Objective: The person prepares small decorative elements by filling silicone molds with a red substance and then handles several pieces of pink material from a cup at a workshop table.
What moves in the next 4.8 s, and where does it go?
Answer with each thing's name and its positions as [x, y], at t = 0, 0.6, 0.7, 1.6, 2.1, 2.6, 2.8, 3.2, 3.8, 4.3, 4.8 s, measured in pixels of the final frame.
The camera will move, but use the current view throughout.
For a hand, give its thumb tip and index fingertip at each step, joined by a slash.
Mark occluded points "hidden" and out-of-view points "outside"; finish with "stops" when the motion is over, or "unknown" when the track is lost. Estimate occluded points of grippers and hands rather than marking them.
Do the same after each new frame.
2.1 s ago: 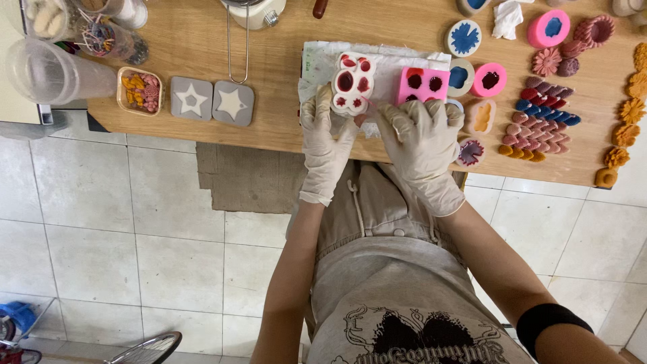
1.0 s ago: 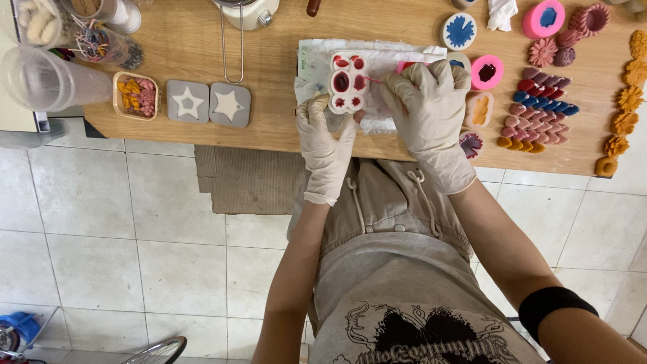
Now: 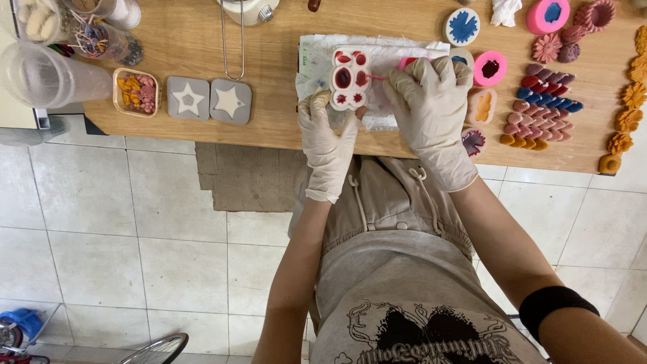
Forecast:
white multi-cavity silicone mold: [350, 79] [349, 79] [350, 79] [349, 79] [348, 78] [346, 77] [344, 71] [340, 75] [337, 67] [337, 70] [353, 84]
small pink spatula tool: [377, 77] [380, 75] [380, 75] [377, 83] [373, 83] [377, 75] [377, 73] outside outside outside outside
left hand: [359, 111]/[330, 92] [363, 110]/[329, 92] [361, 111]/[328, 91] [363, 110]/[329, 91] [357, 112]/[328, 91] [368, 101]/[326, 83] [370, 102]/[317, 73] [369, 101]/[310, 65] [364, 94]/[312, 61] [356, 93]/[311, 67] [375, 97]/[340, 79]
right hand: [392, 88]/[395, 83] [393, 76]/[395, 73] [393, 77]/[395, 74] [391, 85]/[394, 81] [389, 86]/[392, 78] [390, 76]/[396, 69] [390, 72]/[394, 64] outside outside outside outside

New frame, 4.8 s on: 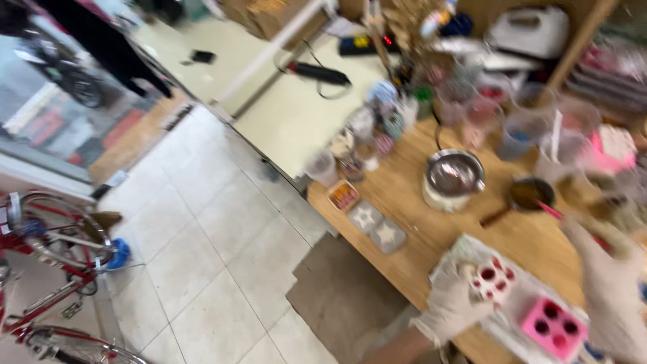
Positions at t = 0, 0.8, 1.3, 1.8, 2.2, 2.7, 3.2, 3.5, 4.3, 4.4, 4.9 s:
white multi-cavity silicone mold: [492, 280] [488, 271] [490, 265] [488, 258] [488, 258] [490, 257] [499, 258] [499, 258] [499, 258] [499, 258] [505, 268]
small pink spatula tool: [552, 211] [574, 278] [510, 274] [498, 268] [497, 271] [497, 273] [502, 248] [489, 193] [517, 166] [533, 190] [519, 273]
left hand: [496, 305]/[476, 272] [481, 291]/[483, 253] [473, 281]/[480, 246] [480, 281]/[479, 239] [479, 277]/[478, 238] [478, 275]/[480, 237] [481, 249]/[482, 212] [469, 191]/[465, 157] [448, 208]/[440, 183] [471, 254]/[457, 213] [498, 290]/[485, 249]
right hand: [569, 229]/[570, 225] [596, 298]/[595, 288] [521, 284]/[521, 273] [509, 274]/[511, 266] [511, 276]/[512, 266] [511, 279]/[513, 267] [519, 255]/[521, 248] [498, 195]/[500, 197] [525, 179]/[528, 170] [547, 201]/[550, 194] [532, 280]/[538, 275]

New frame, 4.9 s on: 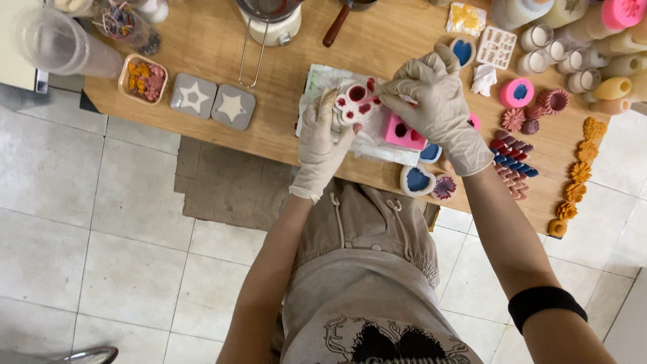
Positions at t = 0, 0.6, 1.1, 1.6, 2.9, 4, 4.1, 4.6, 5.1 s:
small pink spatula tool: [370, 99] [370, 95] [366, 95] [365, 100] [365, 104] [372, 97] [372, 97] [366, 72] outside
left hand: [359, 126]/[333, 90] [351, 123]/[333, 86] [352, 118]/[335, 82] [350, 118]/[334, 79] [348, 118]/[332, 80] [350, 118]/[332, 81] [350, 118]/[332, 81] [351, 122]/[333, 86] [345, 122]/[330, 83]
right hand: [383, 101]/[386, 92] [387, 99]/[385, 91] [380, 101]/[379, 92] [380, 106]/[376, 95] [380, 108]/[374, 100] [386, 102]/[386, 92] [386, 102]/[385, 91] [384, 77]/[382, 68] outside

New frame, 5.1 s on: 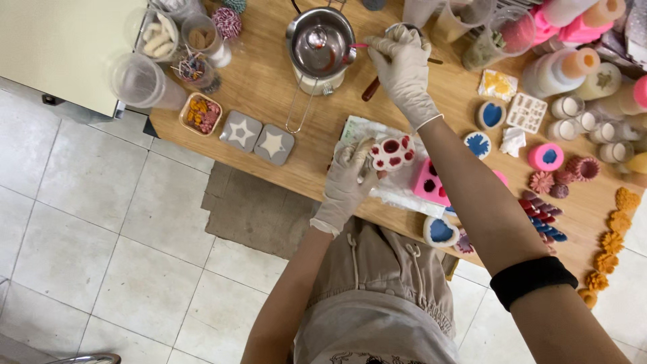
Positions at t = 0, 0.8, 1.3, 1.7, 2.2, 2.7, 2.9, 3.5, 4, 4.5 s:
small pink spatula tool: [361, 45] [417, 68] [428, 147] [425, 149] [416, 144] [417, 149] [417, 147] [421, 147] stops
left hand: [378, 171]/[368, 136] [384, 177]/[370, 141] [387, 172]/[375, 138] [389, 175]/[377, 136] [393, 169]/[378, 137] stops
right hand: [370, 52]/[368, 42] [434, 75]/[436, 67] [443, 152]/[444, 140] [433, 158]/[438, 145] [426, 154]/[428, 144] [429, 158]/[428, 147] [429, 156]/[428, 145] [433, 158]/[433, 145] [436, 152]/[437, 143] [431, 158]/[435, 145]

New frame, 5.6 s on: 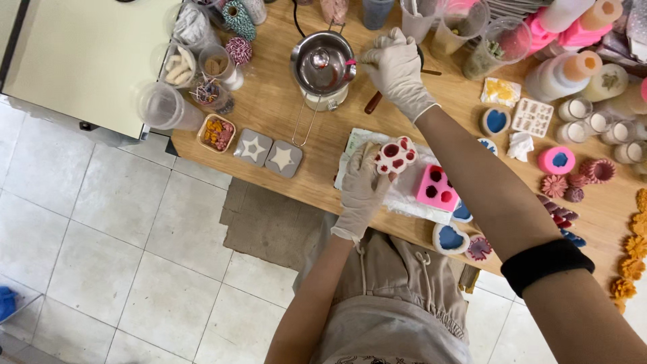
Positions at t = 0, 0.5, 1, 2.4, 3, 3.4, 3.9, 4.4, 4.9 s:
small pink spatula tool: [353, 62] [409, 66] [431, 156] [421, 166] [424, 160] [418, 161] [418, 163] [421, 165] [420, 168]
left hand: [392, 173]/[373, 145] [389, 179]/[383, 143] [388, 181]/[390, 147] stops
right hand: [363, 68]/[360, 59] [424, 75]/[425, 67] [441, 162]/[442, 149] [433, 169]/[428, 161] [435, 166]/[437, 154] [429, 166]/[428, 155] stops

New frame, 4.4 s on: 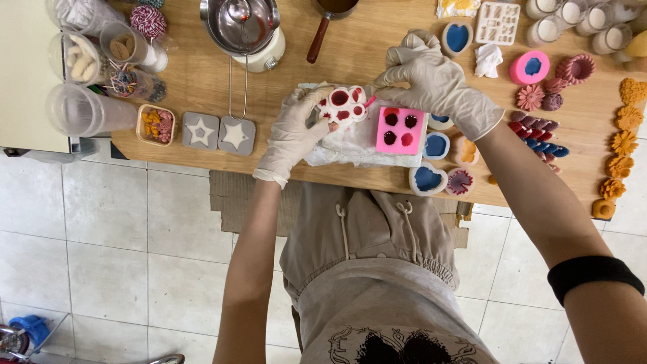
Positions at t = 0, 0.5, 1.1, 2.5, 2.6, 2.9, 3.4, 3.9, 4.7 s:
small pink spatula tool: [370, 100] [370, 104] [368, 98] [366, 107] [365, 107] [365, 115] [363, 120] [365, 116] [362, 107]
left hand: [334, 125]/[330, 88] [334, 126]/[331, 89] [332, 127]/[326, 91] [322, 135]/[319, 98] [322, 135]/[319, 98] [325, 133]/[318, 95] stops
right hand: [383, 105]/[380, 90] [383, 103]/[380, 90] [382, 100]/[380, 88] [379, 116]/[375, 102] [378, 117]/[374, 102] [379, 126]/[374, 111] [378, 125]/[374, 113] [381, 125]/[377, 109] [374, 117]/[369, 101]

